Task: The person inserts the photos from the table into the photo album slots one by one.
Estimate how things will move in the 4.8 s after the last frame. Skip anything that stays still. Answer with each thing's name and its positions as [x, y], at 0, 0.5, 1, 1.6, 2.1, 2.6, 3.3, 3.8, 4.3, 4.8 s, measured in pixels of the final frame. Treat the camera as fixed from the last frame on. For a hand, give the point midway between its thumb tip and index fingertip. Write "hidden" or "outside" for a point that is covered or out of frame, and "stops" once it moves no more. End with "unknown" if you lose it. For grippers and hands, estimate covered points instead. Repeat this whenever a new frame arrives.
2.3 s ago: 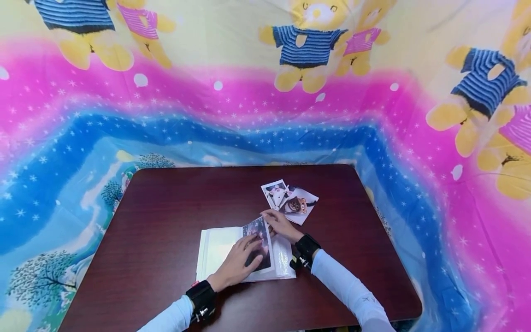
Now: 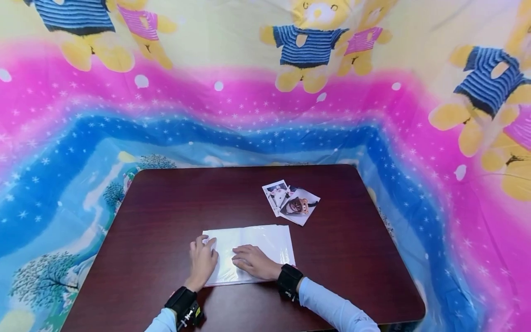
cat photo: [299, 207] [299, 207] [299, 207] [297, 206] [296, 206] [288, 202] [257, 226] [256, 233] [261, 222] [263, 205]
left hand: [215, 245] [253, 252] [264, 263] [264, 264] [263, 263] [260, 252] [243, 232] [242, 240] [246, 248] [258, 244]
right hand: [234, 261] [272, 228] [306, 212] [307, 211] [308, 210] [299, 208] [270, 228] [267, 219] [275, 209] [276, 195]

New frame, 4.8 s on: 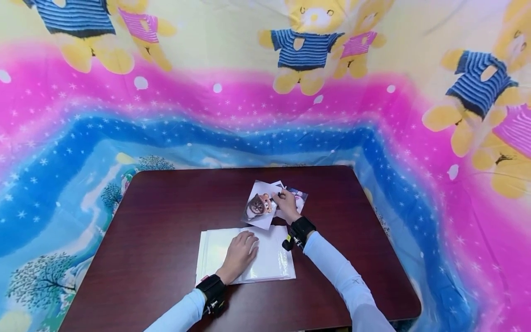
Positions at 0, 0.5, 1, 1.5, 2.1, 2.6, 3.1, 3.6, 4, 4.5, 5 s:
cat photo: [261, 205] [257, 204] [259, 202] [263, 204] [264, 206] [263, 207] [262, 211] [259, 211] [257, 213] [257, 219] [256, 226]
left hand: [257, 244] [262, 243] [262, 243] [262, 243] [262, 243] [262, 242] [262, 242] [264, 253] [262, 270] stops
right hand: [274, 196] [269, 194] [272, 195] [276, 195] [276, 198] [275, 197] [275, 200] [267, 194] [263, 193] [262, 199] [261, 206]

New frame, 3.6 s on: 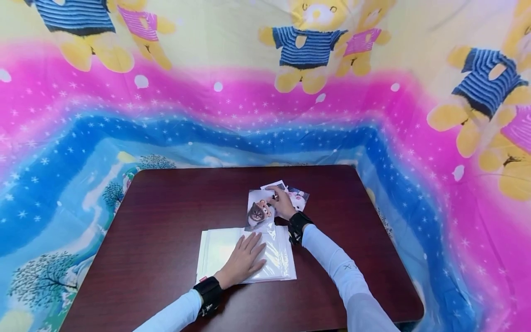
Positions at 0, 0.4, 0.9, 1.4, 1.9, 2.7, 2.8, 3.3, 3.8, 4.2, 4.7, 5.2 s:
cat photo: [261, 211] [258, 213] [258, 219] [257, 226] [258, 232] [259, 239] [259, 239] [260, 244] [260, 247] [252, 245] hidden hidden
left hand: [265, 253] [263, 270] [264, 273] [263, 274] [264, 273] [264, 273] [264, 273] [264, 273] [264, 272] [253, 241] [218, 226] [211, 240]
right hand: [268, 194] [265, 193] [263, 199] [262, 206] [262, 212] [260, 219] [260, 220] [261, 225] [261, 227] [258, 221] [232, 254] [230, 265]

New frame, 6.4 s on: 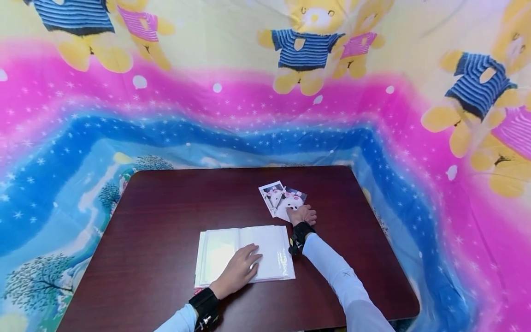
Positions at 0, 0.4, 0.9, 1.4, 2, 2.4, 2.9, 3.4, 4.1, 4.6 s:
borderless white dog photo: [290, 205] [290, 204] [287, 202] [269, 212] [255, 228] [256, 233] [262, 226] [267, 212] [259, 206] [259, 203]
left hand: [260, 260] [258, 262] [257, 261] [245, 237] [241, 236] [241, 240] [242, 241] [253, 245] [260, 244] [260, 245]
right hand: [297, 210] [297, 211] [295, 204] [279, 214] [267, 228] [264, 219] [270, 213] [276, 197] [269, 195] [271, 195]

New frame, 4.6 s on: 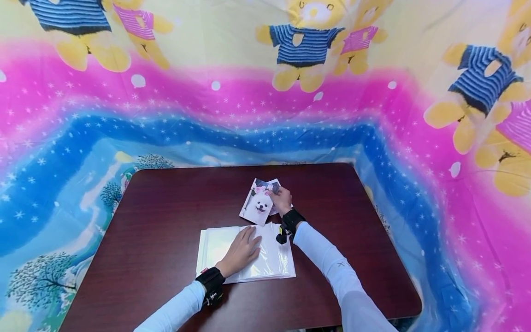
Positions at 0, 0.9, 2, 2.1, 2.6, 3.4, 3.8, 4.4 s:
borderless white dog photo: [259, 202] [262, 208] [258, 217] [258, 217] [258, 224] [259, 231] [259, 235] [259, 240]
left hand: [260, 243] [260, 243] [265, 267] stops
right hand: [271, 193] [270, 191] [261, 198] [261, 199] [262, 206] [261, 212] [261, 215] [259, 220]

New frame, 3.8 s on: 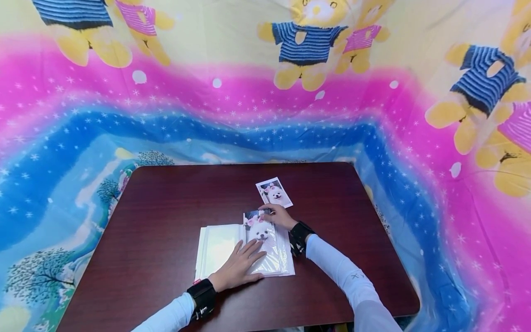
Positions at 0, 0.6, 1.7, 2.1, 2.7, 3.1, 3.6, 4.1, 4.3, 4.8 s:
left hand: [265, 265] [265, 266] [265, 265] [255, 240] [216, 225] [208, 235] [217, 235] [258, 251] stops
right hand: [261, 213] [260, 218] [260, 223] [259, 213] [229, 255] [228, 260] [246, 233] [285, 202] stops

